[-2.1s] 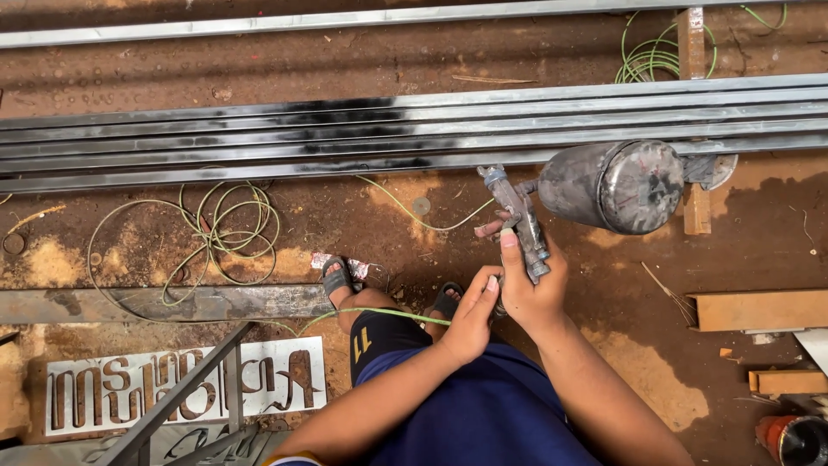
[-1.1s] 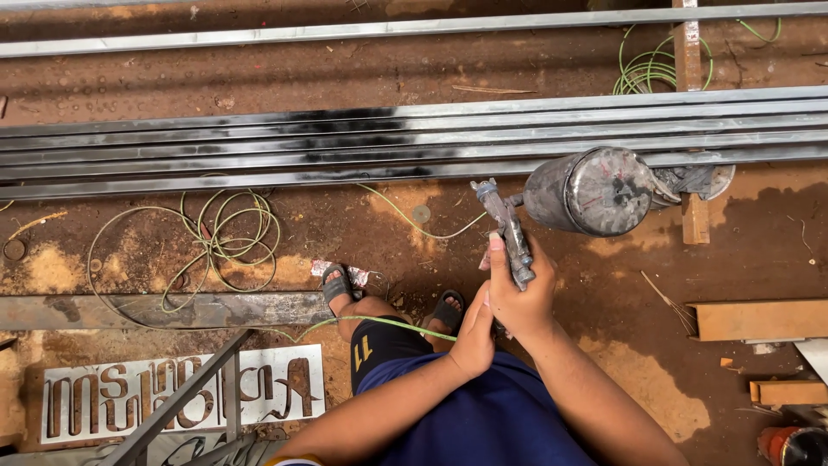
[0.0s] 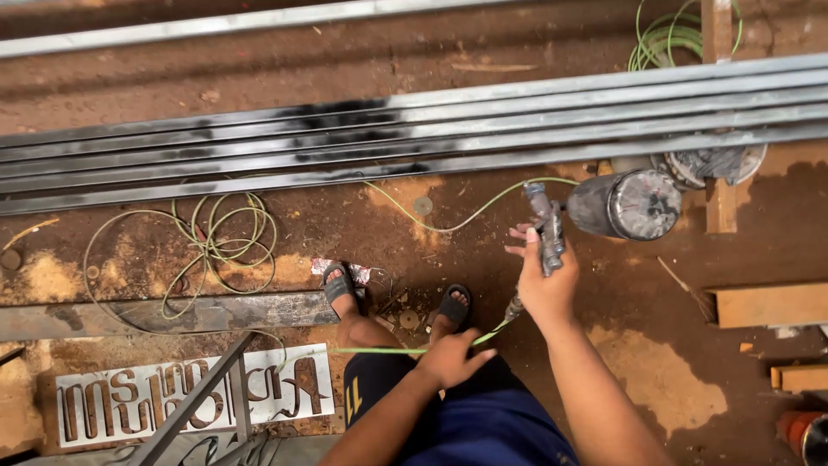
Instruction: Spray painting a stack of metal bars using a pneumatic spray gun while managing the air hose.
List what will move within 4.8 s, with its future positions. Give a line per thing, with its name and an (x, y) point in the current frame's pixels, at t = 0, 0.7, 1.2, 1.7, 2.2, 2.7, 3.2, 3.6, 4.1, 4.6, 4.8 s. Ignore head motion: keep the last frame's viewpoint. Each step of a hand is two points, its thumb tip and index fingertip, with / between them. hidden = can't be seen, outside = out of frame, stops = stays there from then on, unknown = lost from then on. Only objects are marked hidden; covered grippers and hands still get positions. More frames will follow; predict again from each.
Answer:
gray pneumatic spray gun with paint cup: (569, 217) (566, 180) (517, 184) (482, 190) (481, 191) (484, 190) (484, 189) (482, 186) (529, 172) (527, 180) (508, 180)
green air hose: (433, 349) (429, 342) (417, 349) (436, 303) (389, 327) (397, 329) (413, 303) (407, 319) (416, 338) (411, 338) (407, 340)
left hand: (489, 353)/(476, 347) (394, 353)/(386, 347) (394, 352)/(387, 350) (455, 265)/(463, 260) (464, 260)/(471, 257) (467, 261)/(473, 257) (457, 242)/(474, 264) (468, 274)/(472, 280) (389, 348)/(388, 349) (377, 344)/(369, 340) (374, 345)/(369, 341)
right hand: (532, 235)/(530, 226) (548, 189)/(546, 201) (501, 196)/(503, 206) (470, 205)/(469, 211) (465, 207)/(460, 210) (470, 204)/(466, 207) (457, 213)/(463, 206) (466, 200)/(456, 209) (512, 186)/(512, 189) (510, 191)/(510, 200) (491, 192)/(492, 202)

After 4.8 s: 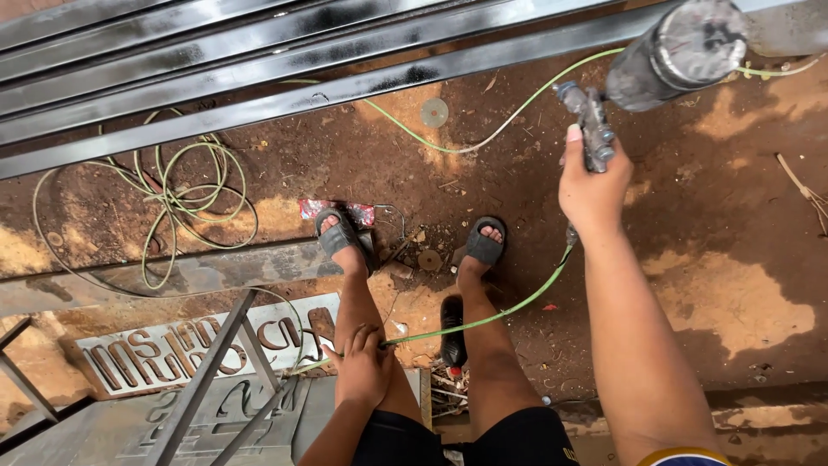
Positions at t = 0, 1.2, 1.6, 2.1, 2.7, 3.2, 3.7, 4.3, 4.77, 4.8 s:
gray pneumatic spray gun with paint cup: (611, 104) (508, 116) (571, 104) (657, 88) (735, 102) (733, 94) (681, 116) (695, 101) (737, 106) (729, 109)
green air hose: (433, 334) (428, 340) (447, 335) (471, 331) (455, 338) (476, 338) (475, 346) (478, 339) (486, 335) (485, 336)
left hand: (391, 348)/(384, 338) (391, 349)/(386, 337) (404, 347)/(397, 342) (427, 343)/(419, 334) (423, 376)/(409, 354) (438, 371)/(416, 351) (439, 376)/(418, 359) (437, 374)/(419, 356) (443, 371)/(420, 347) (442, 372)/(420, 348)
right hand: (573, 131)/(571, 146) (483, 148)/(490, 159) (545, 130)/(547, 147) (622, 113)/(618, 134) (689, 117)/(679, 127) (696, 105)/(684, 129) (646, 130)/(641, 138) (659, 112)/(647, 138) (699, 114)/(694, 128) (692, 117)/(688, 133)

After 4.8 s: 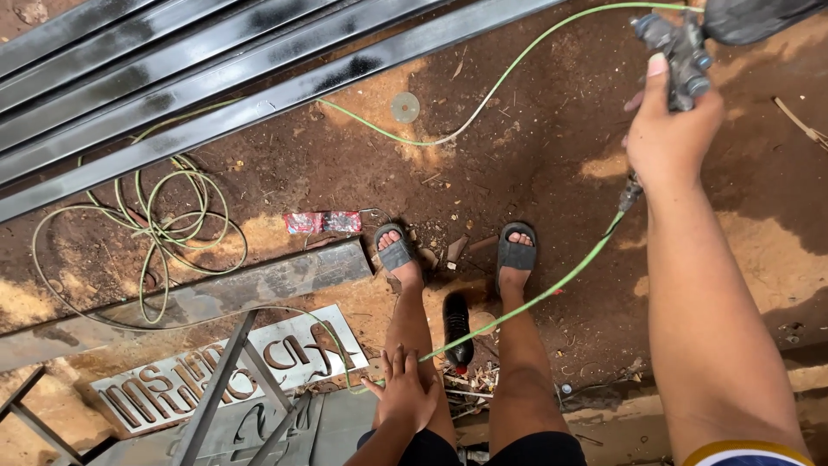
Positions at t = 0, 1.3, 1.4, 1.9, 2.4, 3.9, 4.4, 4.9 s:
gray pneumatic spray gun with paint cup: (693, 47) (560, 108) (557, 119) (551, 132) (558, 130) (542, 107) (539, 114) (558, 125)
green air hose: (479, 331) (338, 428) (346, 421) (379, 389) (409, 358) (415, 356) (407, 360) (465, 318)
left hand: (436, 375)/(412, 351) (506, 231)/(514, 217) (509, 236)/(514, 223) (500, 228)/(516, 225) (501, 228)/(517, 225) (537, 280)/(528, 270) (519, 271)/(522, 250) (509, 237)/(525, 216)
right hand: (654, 63)/(654, 81) (537, 141)/(499, 158) (533, 155)/(498, 171) (527, 169)/(507, 174) (533, 171)/(514, 171) (513, 134)/(507, 155) (513, 143)/(501, 149) (528, 156)/(511, 156)

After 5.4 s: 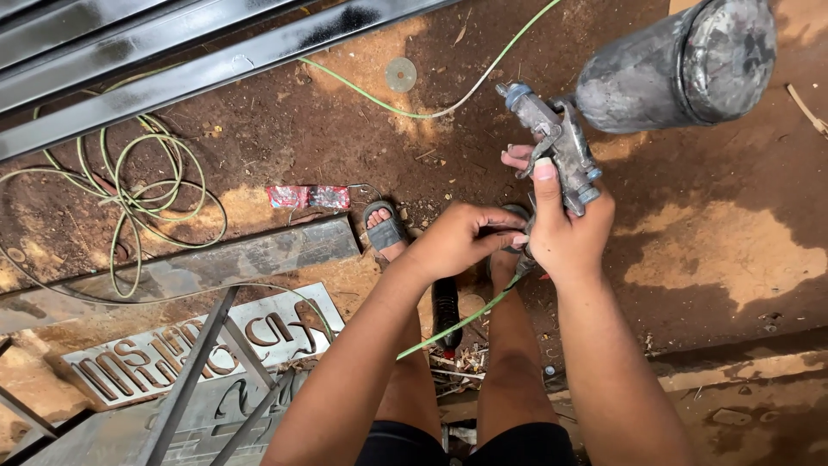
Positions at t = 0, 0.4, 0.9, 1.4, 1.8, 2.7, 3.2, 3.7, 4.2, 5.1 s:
gray pneumatic spray gun with paint cup: (580, 124) (585, 124) (582, 132) (595, 127) (596, 127) (594, 126) (593, 125) (602, 125) (603, 105) (602, 42)
green air hose: (463, 322) (465, 319) (465, 318) (471, 312) (474, 311) (472, 311) (474, 313) (474, 313) (351, 354) (415, 327)
left hand: (521, 239)/(530, 230) (530, 251)/(542, 230) (528, 254)/(538, 227) (529, 250)/(533, 226) (529, 246)/(538, 226) (529, 245)/(536, 227) (526, 243)/(536, 225) (530, 242)/(535, 221) (515, 209)/(533, 215) (537, 197)/(542, 183)
right hand: (545, 161)/(526, 151) (549, 164)/(532, 152) (540, 172)/(519, 166) (558, 167)/(539, 158) (556, 163)/(536, 155) (555, 161)/(536, 157) (557, 156)/(538, 156) (565, 153)/(549, 150) (559, 139)/(545, 136) (569, 67)/(557, 75)

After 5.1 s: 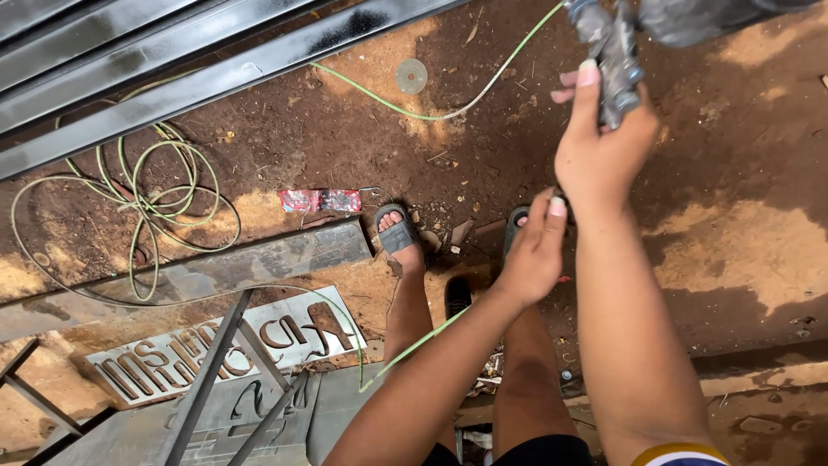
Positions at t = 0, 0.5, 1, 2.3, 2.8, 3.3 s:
gray pneumatic spray gun with paint cup: (626, 41) (568, 47) (488, 76) (641, 33) (647, 38) (601, 56)
green air hose: (427, 338) (429, 341) (425, 341) (462, 317) (501, 312) (478, 296)
left hand: (554, 204)/(559, 188) (561, 238)/(559, 234) (529, 257)/(523, 244) (358, 368)/(360, 370) unknown
right hand: (590, 69)/(577, 77) (533, 73)/(535, 83) (465, 111)/(471, 113) (601, 63)/(591, 74) (603, 74)/(589, 86) (570, 85)/(563, 91)

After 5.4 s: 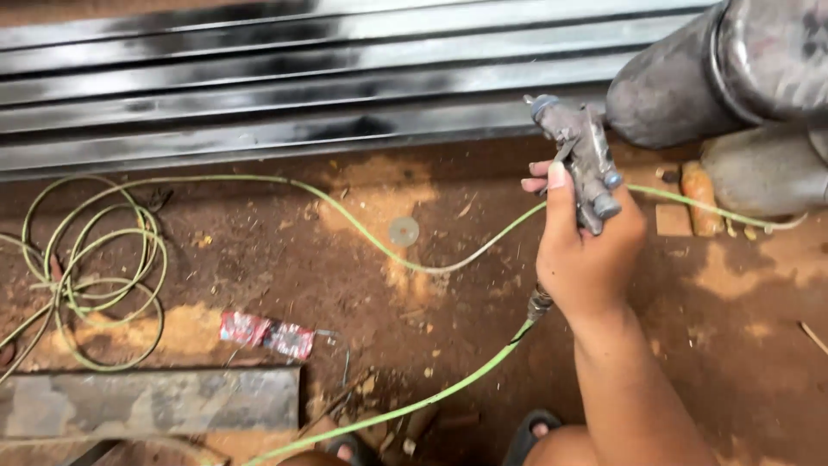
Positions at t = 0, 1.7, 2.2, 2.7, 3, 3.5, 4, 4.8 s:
gray pneumatic spray gun with paint cup: (605, 135) (818, 144) (736, 141) (629, 132) (568, 143) (558, 169) (605, 180) (559, 193)
green air hose: hidden (503, 399) (503, 405) (492, 419) (492, 429) (487, 425) (519, 407) (500, 412)
right hand: (563, 169)/(540, 179) (786, 146)/(769, 174) (704, 147)/(692, 173) (605, 144)/(602, 164) (545, 154)/(541, 170) (535, 183)/(513, 185) (576, 187)/(552, 182) (531, 201)/(510, 211)

